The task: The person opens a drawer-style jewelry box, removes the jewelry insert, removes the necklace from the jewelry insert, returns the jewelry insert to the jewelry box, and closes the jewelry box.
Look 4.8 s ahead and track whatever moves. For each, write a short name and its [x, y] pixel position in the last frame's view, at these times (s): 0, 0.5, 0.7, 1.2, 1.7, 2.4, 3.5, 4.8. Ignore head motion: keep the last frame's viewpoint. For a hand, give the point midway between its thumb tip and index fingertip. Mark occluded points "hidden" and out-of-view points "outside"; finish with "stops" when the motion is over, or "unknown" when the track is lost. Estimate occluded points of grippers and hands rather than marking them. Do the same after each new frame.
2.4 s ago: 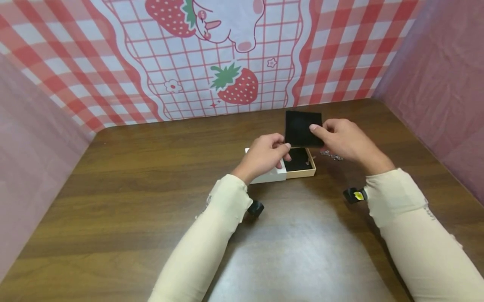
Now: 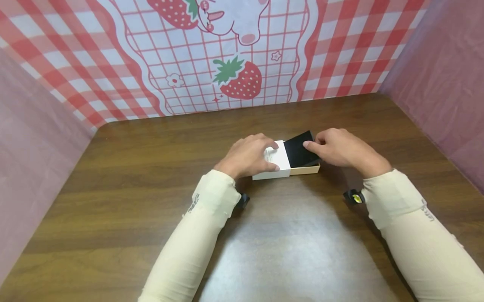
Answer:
right hand: [315, 151] [312, 149] [311, 151] [313, 151] [314, 152] [311, 155] [312, 162] [311, 161]

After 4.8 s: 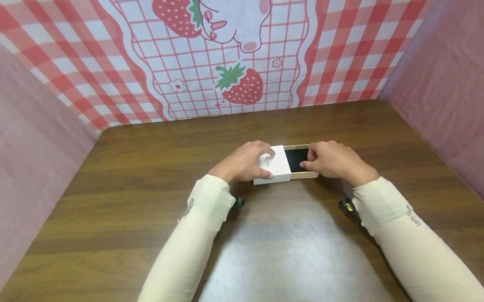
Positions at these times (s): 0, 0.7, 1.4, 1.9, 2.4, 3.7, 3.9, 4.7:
left hand: [278, 165] [266, 167] stops
right hand: [311, 165] [311, 165] [312, 151] [313, 155] [316, 158] [316, 161] stops

